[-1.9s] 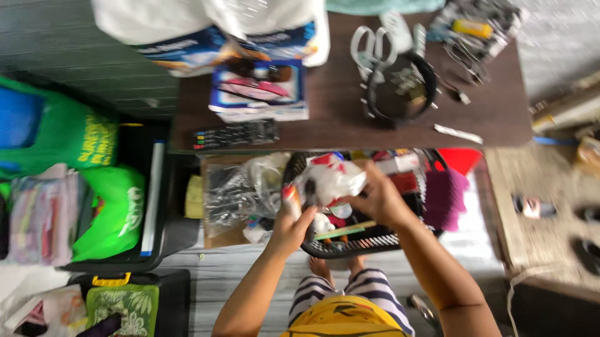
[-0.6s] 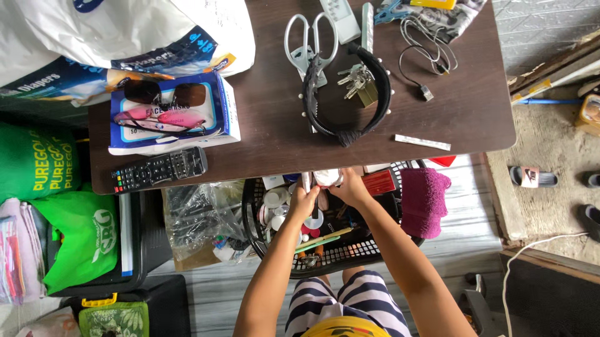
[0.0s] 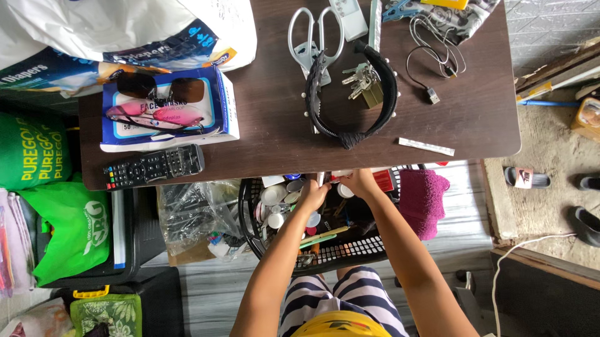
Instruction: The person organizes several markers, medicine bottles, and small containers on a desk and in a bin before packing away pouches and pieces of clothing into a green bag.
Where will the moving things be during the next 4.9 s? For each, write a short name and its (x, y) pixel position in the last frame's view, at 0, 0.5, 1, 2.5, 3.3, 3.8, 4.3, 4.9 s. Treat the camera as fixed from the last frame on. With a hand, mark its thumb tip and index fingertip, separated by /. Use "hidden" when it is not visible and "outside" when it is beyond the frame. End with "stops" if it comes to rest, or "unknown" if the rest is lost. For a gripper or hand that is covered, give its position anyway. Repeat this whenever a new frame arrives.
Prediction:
bunch of markers and pens: (320, 179) (291, 209) (281, 239) (343, 151) (339, 219) (365, 167) hidden hidden
black studded headband: (351, 97) (351, 97) (351, 97) (354, 105) (381, 206) (394, 162) hidden hidden
left hand: (329, 185)/(321, 171) (305, 217)/(307, 203) (297, 246)/(301, 228) (328, 157)/(333, 140) (353, 225)/(347, 211) (366, 176)/(358, 164) (362, 170)/(354, 157) (362, 158)/(357, 151)
right hand: (340, 179)/(342, 163) (354, 203)/(355, 182) (311, 267)/(308, 245) (390, 153)/(389, 141) (408, 223)/(409, 206) (415, 171)/(420, 158) (412, 160)/(414, 146) (403, 139)/(399, 133)

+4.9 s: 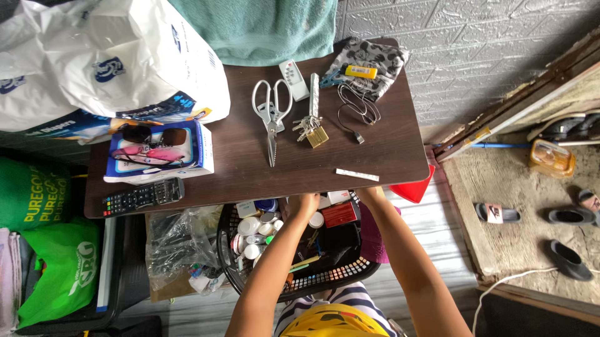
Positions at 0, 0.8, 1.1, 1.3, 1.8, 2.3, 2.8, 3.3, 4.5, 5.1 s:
bunch of markers and pens: hidden (306, 212) (305, 211) (300, 204) (317, 206) (316, 199) (312, 204) (312, 210) (239, 140) (239, 140)
black studded headband: hidden hidden hidden hidden (352, 192) (346, 194) (339, 195) hidden hidden hidden
white-handled scissors: (271, 119) (271, 119) (271, 119) (271, 119) (271, 119) (271, 119) (271, 119) (271, 119) (271, 119) (251, 112)
small white remote control: (294, 81) (294, 81) (294, 81) (294, 81) (294, 81) (294, 81) (294, 81) (294, 81) (294, 81) (282, 90)
left hand: (319, 189)/(315, 184) (307, 223)/(299, 208) (306, 225)/(298, 206) (303, 216)/(298, 198) (319, 219)/(314, 202) (319, 202)/(317, 186) (322, 204)/(321, 192) (310, 227)/(312, 210) (249, 156)/(234, 148) (250, 153)/(233, 144)
right hand: (350, 172)/(347, 168) (347, 166)/(344, 163) (343, 165)/(341, 160) (341, 171)/(339, 160) (355, 194)/(355, 180) (360, 199)/(360, 185) (349, 196)/(347, 179) (338, 196)/(340, 179) (281, 109)/(282, 93) (285, 114)/(282, 108)

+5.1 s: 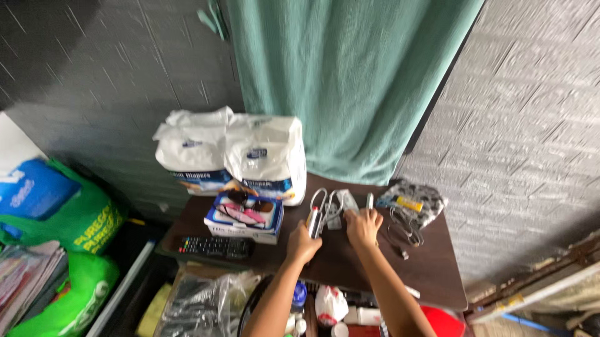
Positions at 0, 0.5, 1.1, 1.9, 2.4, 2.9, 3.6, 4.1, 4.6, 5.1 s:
bunch of markers and pens: (313, 224) (308, 245) outside outside outside outside (348, 249) (377, 216) (342, 205) (328, 219)
white-handled scissors: (324, 209) (324, 217) outside outside outside outside outside stops
small white remote control: (348, 202) (343, 221) outside hidden hidden hidden hidden hidden hidden outside
yellow lighter: (409, 203) (409, 203) (409, 203) (409, 203) (409, 203) (409, 203) (409, 203) (419, 204) (401, 195) (429, 219)
left hand: (319, 236)/(307, 225) (318, 259)/(306, 249) outside outside outside outside (355, 264)/(348, 249) (378, 229)/(370, 217) (347, 220)/(335, 208) (337, 228)/(328, 218)
right hand: (348, 218)/(347, 214) (353, 247)/(348, 240) outside outside outside outside (418, 258)/(417, 253) (422, 212)/(422, 202) (401, 208)/(409, 189) (420, 226)/(421, 218)

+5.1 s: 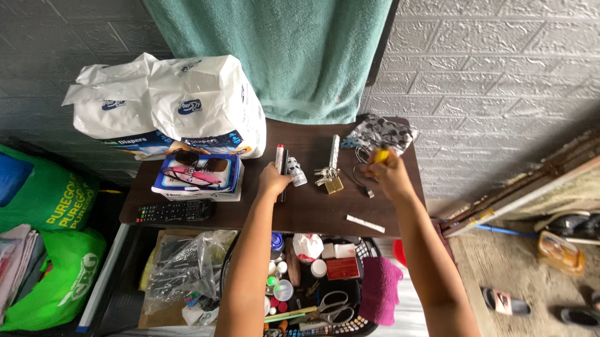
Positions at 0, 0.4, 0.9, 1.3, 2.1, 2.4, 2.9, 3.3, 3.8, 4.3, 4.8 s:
bunch of markers and pens: (281, 168) (273, 184) (275, 185) (279, 181) (277, 193) (239, 229) (226, 243) (212, 265) (224, 245) (202, 243) (164, 264)
yellow lighter: (381, 155) (354, 181) (370, 168) (376, 163) (363, 165) (366, 160) (312, 187) (260, 234) (251, 249) (280, 192) (218, 230)
coiled grey-white cable: (363, 156) (365, 162) (350, 172) (355, 170) (360, 170) (359, 171) (312, 180) (257, 232) (249, 242) (226, 247) (200, 265)
short black USB cable: (362, 183) (353, 178) (341, 172) (347, 177) (350, 177) (351, 178) (304, 203) (294, 199) (282, 195) (272, 191) (261, 184)
left hand: (292, 177)/(282, 168) (283, 191)/(280, 184) (284, 191)/(279, 182) (288, 188)/(280, 178) (286, 207)/(273, 190) (252, 240)/(238, 225) (242, 251)/(231, 238) (231, 267)/(231, 259) (243, 253)/(243, 247) (220, 242)/(213, 234) (186, 259)/(179, 253)
right hand: (372, 164)/(373, 156) (351, 184)/(359, 179) (360, 169)/(367, 170) (367, 162)/(375, 165) (362, 168)/(368, 159) (361, 161)/(368, 161) (315, 185)/(314, 183) (261, 240)/(263, 237) (251, 252)/(255, 244) (277, 191)/(281, 199) (220, 239)/(221, 235)

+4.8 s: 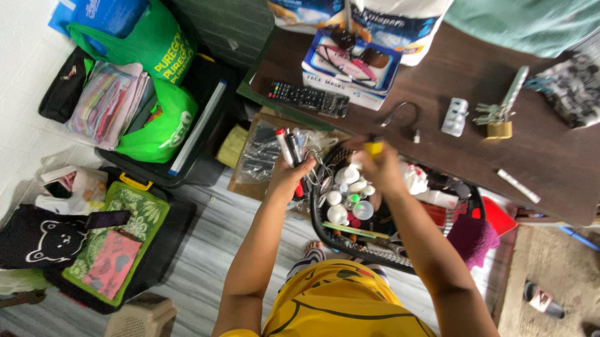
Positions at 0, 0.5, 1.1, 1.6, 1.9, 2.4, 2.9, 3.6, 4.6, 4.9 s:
bunch of markers and pens: (291, 157) (282, 180) (282, 181) (263, 177) (278, 184) (283, 179) (285, 180) (294, 181) (341, 152) (339, 147)
yellow lighter: (374, 147) (339, 173) (334, 183) (345, 187) (351, 192) (324, 179) (315, 181) (312, 177) (421, 123) (408, 147)
short black USB cable: (404, 110) (404, 110) (404, 110) (404, 110) (404, 110) (404, 110) (404, 110) (404, 110) (405, 112) (387, 132)
left hand: (313, 160)/(305, 152) (294, 186)/(280, 175) (288, 190)/(278, 184) (275, 182)/(272, 176) (286, 183)/(289, 184) (299, 188)/(295, 181) (296, 190)/(280, 177) (300, 193)/(292, 185) (354, 167)/(350, 154) (353, 161)/(346, 139)
right hand: (355, 155)/(357, 150) (323, 178)/(327, 179) (321, 190)/(326, 190) (325, 191)/(330, 194) (336, 197)/(342, 195) (316, 189)/(324, 183) (311, 190)/(316, 184) (306, 185)/(312, 179) (408, 130)/(421, 133) (402, 143)/(409, 143)

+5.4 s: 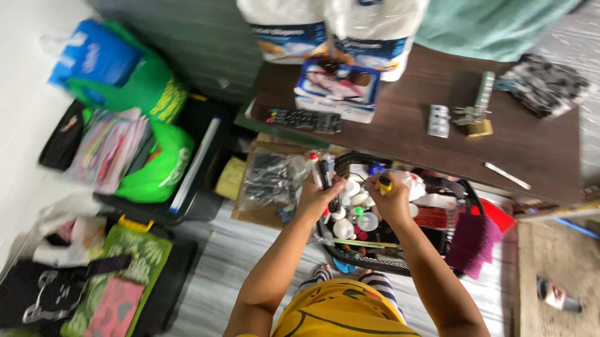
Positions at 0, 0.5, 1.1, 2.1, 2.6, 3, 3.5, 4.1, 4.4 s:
bunch of markers and pens: (322, 178) (288, 217) (249, 265) (90, 256) (62, 224) (53, 201) (75, 184) (77, 173) (76, 165)
yellow lighter: (385, 185) (361, 196) (289, 238) (133, 230) (126, 176) (119, 155) (115, 156) (120, 144) (121, 137)
short black USB cable: (354, 178) (326, 207) (276, 260) (124, 246) (113, 190) (106, 161) (102, 162) (108, 152) (109, 145)
clear zip pouch with colorful contents: (108, 150) (108, 150) (108, 150) (108, 150) (108, 150) (108, 150) (126, 152) (124, 143) (125, 139)
left hand: (343, 183)/(335, 174) (309, 226)/(302, 215) (270, 264)/(267, 256) (106, 251)/(102, 242) (75, 217)/(76, 214) (68, 194)/(64, 190) (85, 173)/(83, 174) (86, 162)/(84, 166) (91, 158)/(85, 159)
right hand: (367, 183)/(376, 183) (348, 193)/(350, 190) (270, 253)/(281, 248) (122, 246)/(124, 242) (115, 187)/(117, 183) (108, 164)/(111, 160) (104, 162)/(109, 159) (112, 151)/(115, 149) (113, 143)/(113, 142)

